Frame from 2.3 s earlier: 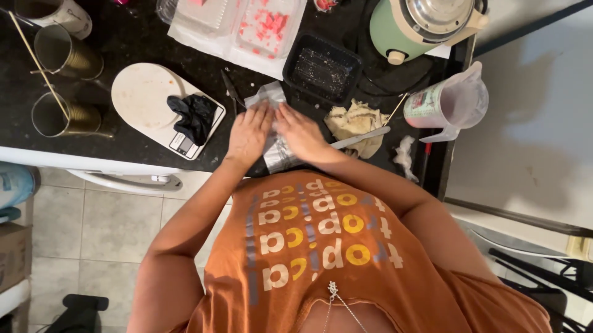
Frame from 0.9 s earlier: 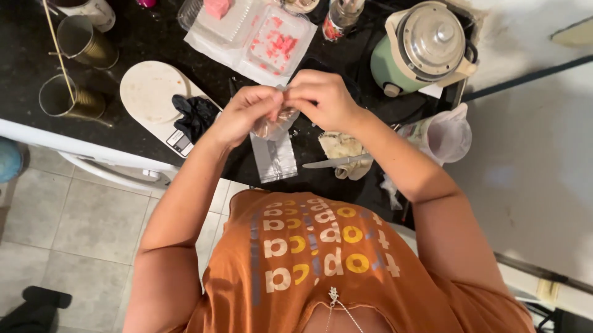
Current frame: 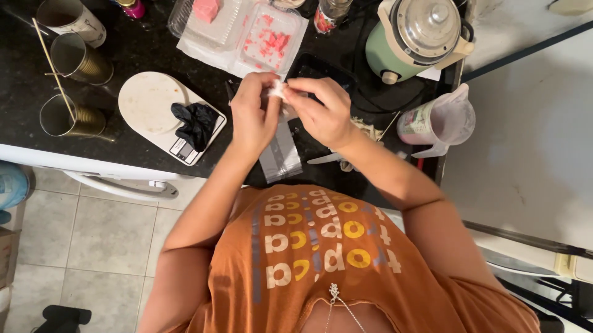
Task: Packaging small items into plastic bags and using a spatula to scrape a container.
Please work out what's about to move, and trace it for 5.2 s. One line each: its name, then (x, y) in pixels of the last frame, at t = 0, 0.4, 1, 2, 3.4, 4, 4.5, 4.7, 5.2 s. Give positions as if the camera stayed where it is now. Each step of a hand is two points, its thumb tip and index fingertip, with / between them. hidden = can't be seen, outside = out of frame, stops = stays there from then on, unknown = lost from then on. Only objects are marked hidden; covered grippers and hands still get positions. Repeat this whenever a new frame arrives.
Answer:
small plastic bag of brownish pieces: (281, 100) (282, 113) (284, 109) (284, 128) (284, 136) (260, 111) (149, 43) (143, 46) (143, 46)
left hand: (278, 88)/(278, 83) (273, 88)/(277, 87) (276, 95)/(272, 96) (281, 124)/(280, 129) (284, 119)/(288, 119) (239, 95)/(243, 95) (133, 43)/(133, 40) (213, 81)/(208, 74) (273, 119)/(264, 114)
right hand: (285, 93)/(284, 93) (290, 98)/(292, 104) (284, 123)/(288, 126) (281, 124)/(287, 124) (288, 115)/(289, 121) (275, 119)/(276, 116) (303, 130)/(301, 128) (300, 129)/(297, 129) (290, 135)/(297, 113)

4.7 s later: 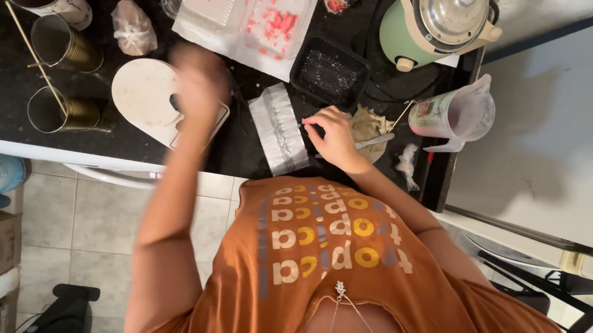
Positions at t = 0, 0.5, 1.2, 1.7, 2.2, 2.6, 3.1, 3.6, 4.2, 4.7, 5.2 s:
clear plastic bag: hidden (281, 122) (285, 104) (257, 98) (272, 106) (281, 103) (289, 103) (281, 97) (265, 113) stops
left hand: (212, 69)/(207, 62) (277, 111)/(267, 106) (285, 105)/(274, 103) (240, 112)/(238, 120) (260, 98)/(258, 107) (270, 110)/(270, 98) (275, 112)/(280, 102) (263, 117)/(266, 101) (225, 105)/(233, 88) (218, 109)/(225, 94) (223, 109)/(227, 96)
right hand: (306, 124)/(304, 123) (296, 130)/(304, 108) (292, 97)/(298, 90) (297, 99)/(304, 102) (307, 101)/(311, 99) (313, 89)/(320, 84) (282, 130)/(289, 109) (272, 116)/(273, 109) (281, 127)/(294, 126) (331, 98)/(335, 94) (355, 90)/(367, 76)

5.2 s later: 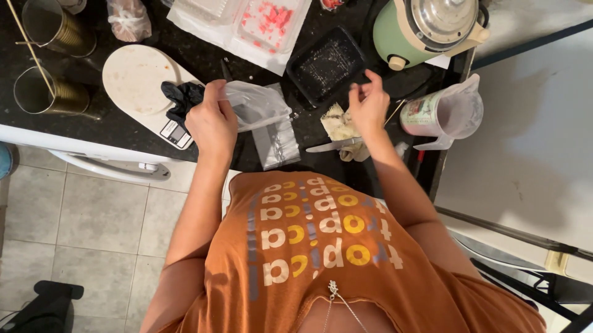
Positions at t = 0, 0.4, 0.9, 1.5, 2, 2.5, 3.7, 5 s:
clear plastic bag: (256, 105) (259, 107) (271, 100) (274, 97) (279, 106) (278, 107) (278, 116) (276, 103)
black plastic tray: (327, 67) (327, 55) (327, 48) stops
clear plastic container: (268, 20) (268, 20) (268, 20) (268, 20) (268, 20) (268, 20) (264, 24) (285, 59)
left hand: (218, 99)/(222, 85) (223, 103)/(225, 86) (245, 95)/(242, 95) (254, 99)/(246, 98) (259, 118)/(268, 96) (258, 126)/(275, 98) (266, 121)/(266, 99) (260, 109)/(250, 88)
right hand: (350, 87)/(362, 74) (353, 61)/(365, 51) (294, 97)/(302, 87) (303, 74)/(304, 86) (288, 98)/(289, 92) (284, 132)/(287, 123) (299, 2)/(305, 4) (327, 72)/(328, 46)

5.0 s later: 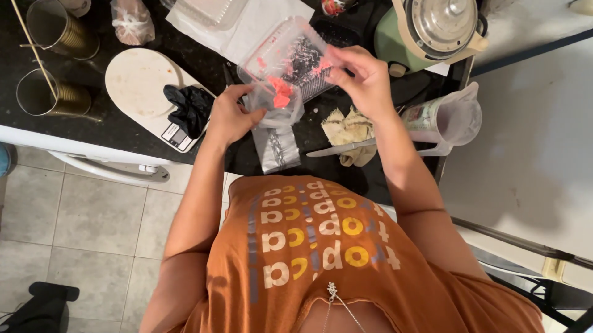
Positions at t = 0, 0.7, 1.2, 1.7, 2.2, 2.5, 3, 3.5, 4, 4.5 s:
clear plastic container: (290, 63) (286, 84) (280, 92) (290, 81) (303, 63) (282, 94) (284, 89) (295, 82) (290, 85) (290, 87)
right hand: (330, 76)/(331, 50) (310, 116)/(316, 93) (304, 125)/(308, 104) (317, 111)/(323, 91) (346, 78)/(344, 62) (302, 129)/(308, 109) (302, 129)/(309, 110) (329, 113)/(336, 92) (310, 125)/(322, 105) (309, 126)/(323, 106)

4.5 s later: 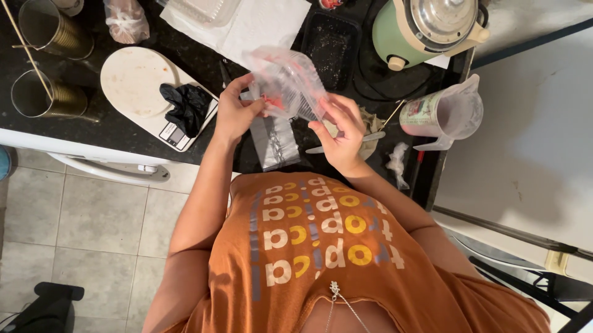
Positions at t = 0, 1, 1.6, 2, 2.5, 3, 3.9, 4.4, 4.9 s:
clear plastic container: (287, 81) (280, 89) (286, 88) (343, 57) stops
left hand: (264, 101)/(254, 76) (271, 97)/(242, 76) (268, 103)/(241, 79) (265, 108)/(251, 86) (250, 118)/(251, 94) (251, 106)/(256, 106) (236, 95)/(241, 91) (272, 123)/(260, 73) (275, 125)/(275, 122)
right hand: (308, 121)/(321, 100) (307, 127)/(317, 106) (315, 124)/(328, 104) (372, 88)/(375, 83) (356, 104)/(364, 101) (294, 100)/(289, 103) (308, 78)/(306, 81) (300, 81)/(296, 81) (282, 133)/(279, 119)

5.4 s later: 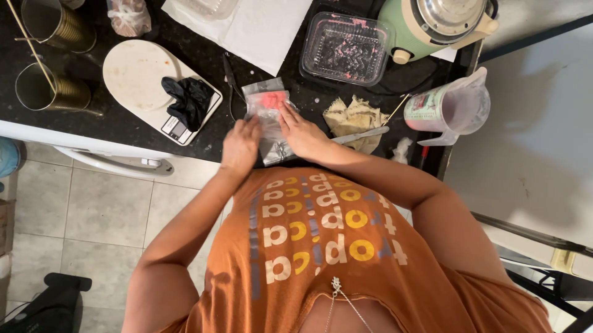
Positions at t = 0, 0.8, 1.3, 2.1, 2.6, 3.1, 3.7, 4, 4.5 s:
clear plastic bag: (270, 109) (274, 90) (284, 106) (282, 78) (287, 100) (279, 104) (291, 98) (293, 102) (297, 96)
left hand: (258, 132)/(258, 129) (269, 62)/(269, 91) (267, 63)/(259, 107) (279, 71)/(279, 57) (277, 73)/(271, 70) (281, 83)/(280, 92) (293, 108)/(280, 80) (294, 93)/(276, 85) (300, 84)/(313, 82)
right hand: (290, 130)/(283, 115) (269, 89)/(281, 91) (290, 88)/(289, 89) (288, 79)/(287, 77) (304, 80)/(303, 82) (283, 102)/(288, 106) (289, 93)/(291, 98) (299, 91)/(297, 88) (307, 85)/(302, 88)

